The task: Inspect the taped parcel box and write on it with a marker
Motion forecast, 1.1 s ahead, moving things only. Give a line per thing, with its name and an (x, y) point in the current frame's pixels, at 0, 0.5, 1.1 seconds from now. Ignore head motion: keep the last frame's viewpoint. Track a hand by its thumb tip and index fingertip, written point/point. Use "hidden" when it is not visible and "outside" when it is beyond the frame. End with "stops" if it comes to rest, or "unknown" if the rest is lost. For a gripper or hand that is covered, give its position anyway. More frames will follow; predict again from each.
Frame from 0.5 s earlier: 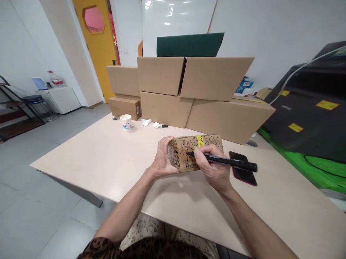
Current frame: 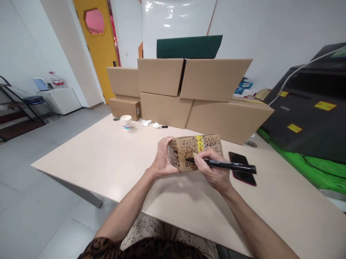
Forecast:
black marker: (222, 165) (222, 169) (233, 168)
right hand: (195, 155)/(196, 163) (197, 155)/(200, 162) (204, 155)/(206, 163)

